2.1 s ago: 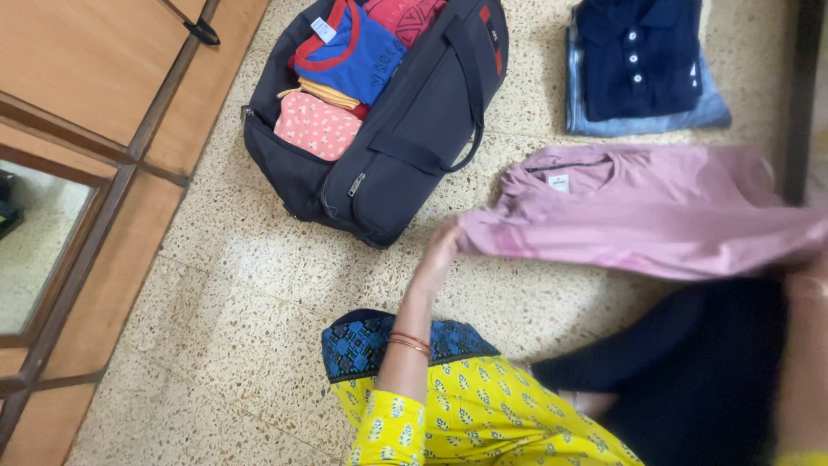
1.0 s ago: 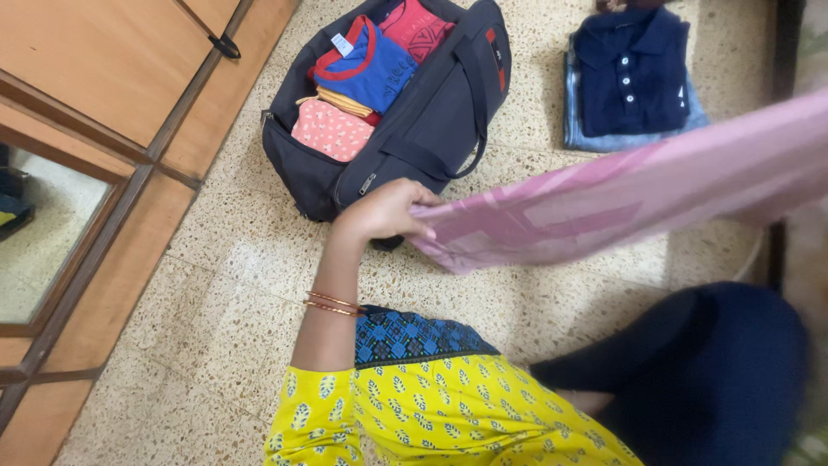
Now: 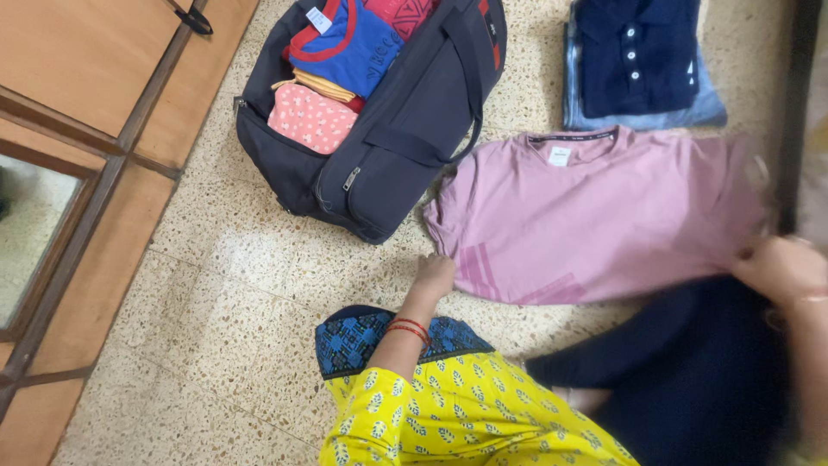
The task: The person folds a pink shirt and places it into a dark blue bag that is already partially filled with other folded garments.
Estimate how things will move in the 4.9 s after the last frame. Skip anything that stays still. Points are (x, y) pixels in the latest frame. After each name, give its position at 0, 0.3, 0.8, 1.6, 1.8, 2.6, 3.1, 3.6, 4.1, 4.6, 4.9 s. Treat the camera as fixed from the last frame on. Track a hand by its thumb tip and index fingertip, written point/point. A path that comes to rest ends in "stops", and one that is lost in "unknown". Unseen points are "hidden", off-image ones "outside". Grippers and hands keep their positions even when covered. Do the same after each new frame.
pink t-shirt: (595, 217) (575, 235) (569, 232) (569, 231) (567, 232) (565, 236) (567, 237) (580, 249) (580, 252) (554, 198) (596, 237)
left hand: (447, 277)/(446, 271) (445, 291)/(431, 283) (477, 188)/(476, 176) (476, 197)/(473, 181) (480, 198)/(474, 177) (506, 193)/(494, 166) (511, 196)/(500, 169) (522, 218)/(530, 213) (487, 207)/(481, 196) (456, 205)/(477, 198) (486, 193)/(493, 197)
right hand: (732, 259)/(747, 257) (702, 253)/(719, 245) (552, 264)/(576, 207) (553, 266)/(578, 210) (553, 267)/(578, 210) (553, 271)/(580, 219) (552, 274)/(581, 220) (545, 233)/(552, 185) (548, 185)/(552, 194) (637, 147)/(626, 132) (730, 159)/(717, 147)

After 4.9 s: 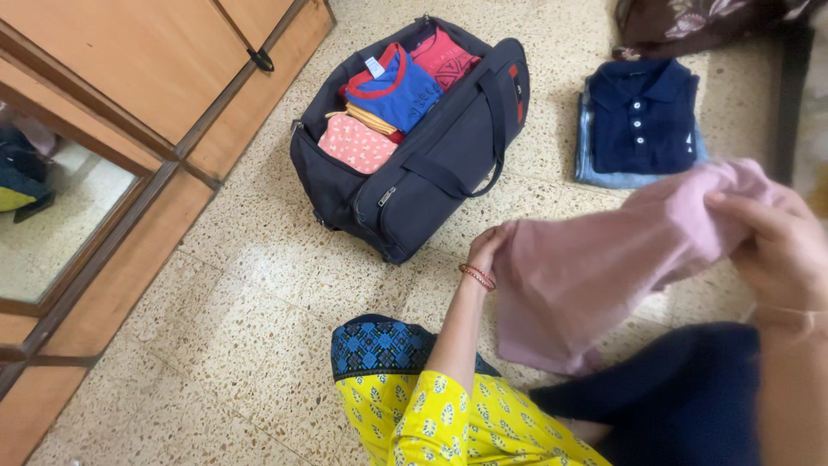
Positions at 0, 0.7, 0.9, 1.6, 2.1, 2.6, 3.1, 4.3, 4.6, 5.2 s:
pink t-shirt: (608, 265) (602, 259) (615, 253) (615, 181) (567, 257) (574, 249) (565, 249) (595, 265) (595, 268) (603, 264)
left hand: (508, 224)/(513, 231) (469, 226)/(466, 228) (462, 208)/(458, 207) (498, 218)/(490, 222) (495, 295)/(483, 299) (503, 281)/(491, 284) (486, 264)/(480, 273) (504, 227)/(500, 230) (508, 228)/(502, 219) (533, 259)/(532, 251)
right hand: (721, 195)/(710, 187) (752, 222)/(762, 204) (788, 222)/(772, 214) (734, 221)/(723, 224) (647, 300)/(646, 294) (665, 301)/(652, 298) (664, 290)/(650, 281) (533, 352)/(523, 297) (546, 341)/(536, 308) (535, 264)/(528, 236)

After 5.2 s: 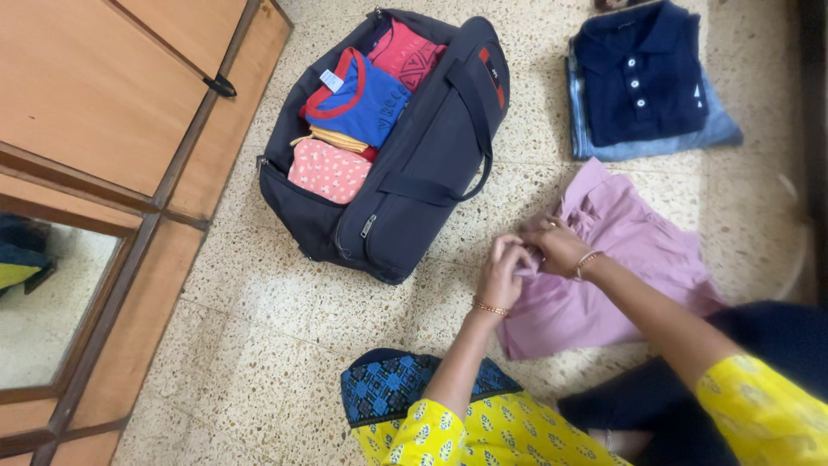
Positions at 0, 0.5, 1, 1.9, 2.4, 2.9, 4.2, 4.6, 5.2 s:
pink t-shirt: (602, 265) (596, 263) (595, 276) (597, 289) (594, 290) (593, 294) (594, 301) stops
left hand: (525, 267)/(523, 260) (524, 263)/(512, 251) (509, 263)/(515, 255) (514, 326)/(519, 323) (520, 317)/(522, 313) (513, 334)/(516, 328) (503, 300)/(485, 303) (496, 298)/(487, 302) (493, 292)/(486, 299)
right hand: (528, 272)/(517, 242) (519, 263)/(521, 244) (557, 251)/(530, 240) (647, 310)/(654, 304) (649, 290)/(640, 278) (648, 325)/(647, 312) (662, 279)/(679, 276) (664, 264)/(670, 263) (667, 251)/(679, 255)

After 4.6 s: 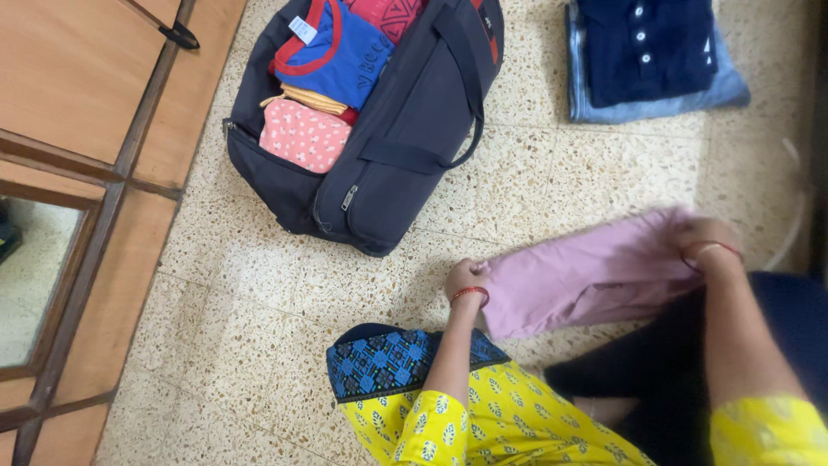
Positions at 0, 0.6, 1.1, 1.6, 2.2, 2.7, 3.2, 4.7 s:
pink t-shirt: (589, 272) (590, 271) (573, 259) (567, 254) (574, 266) (573, 265) (572, 264) (559, 261)
left hand: (488, 269)/(478, 274) (485, 263)/(477, 269) (453, 250)/(449, 248) (559, 300)/(556, 278) (554, 332)/(558, 319) (481, 272)/(447, 250) (484, 272)/(469, 262) (460, 236)/(469, 236)
right hand: (663, 232)/(668, 231) (667, 218)/(678, 222) (656, 207)/(665, 192) (634, 291)/(630, 271) (646, 322)/(640, 305) (643, 257)/(657, 251) (625, 259)/(646, 254) (604, 226)/(601, 207)

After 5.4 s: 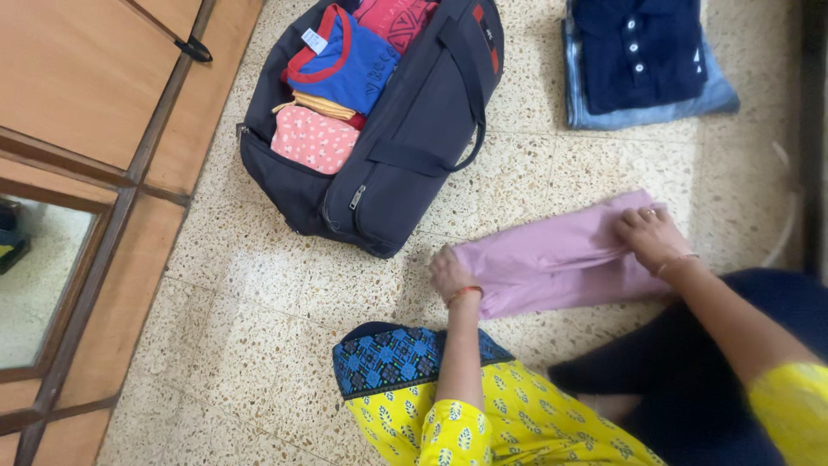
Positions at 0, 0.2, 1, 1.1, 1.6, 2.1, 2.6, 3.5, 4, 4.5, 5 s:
pink t-shirt: (559, 256) (561, 254) (573, 251) (568, 253) (579, 256) (569, 253) (581, 255) (578, 254) (578, 248) stops
left hand: (477, 266)/(451, 249) (536, 278)/(539, 246) (617, 244)/(597, 214) (609, 236)/(599, 214) (604, 214)/(594, 220) (624, 282)/(638, 248) (551, 278)/(549, 241) (543, 275)/(533, 233) (460, 251)/(451, 253) (480, 232)/(471, 231) (495, 248)/(485, 252)
right hand: (636, 238)/(621, 228) (654, 244)/(654, 221) (646, 211)/(645, 194) (637, 226)/(638, 195) (643, 236)/(654, 232) (656, 236)/(659, 233) (662, 241)/(676, 226) (565, 255)/(572, 220) (553, 245)/(577, 210) (559, 249)/(581, 209) (556, 255)/(574, 215)

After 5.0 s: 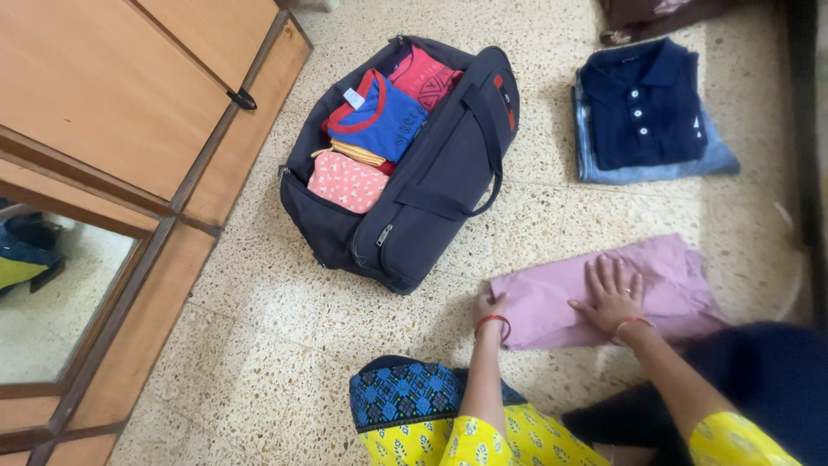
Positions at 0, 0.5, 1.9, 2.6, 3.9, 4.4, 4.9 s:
left hand: (510, 292)/(500, 295) (509, 282)/(504, 276) (534, 300)/(503, 274) (503, 282)/(494, 276) (521, 282)/(492, 261) stops
right hand: (571, 301)/(588, 262) (530, 330)/(526, 306) (625, 263)/(656, 241) (662, 243)/(676, 245) (659, 246)/(685, 236) (659, 231)/(677, 234) (589, 267)/(611, 233)

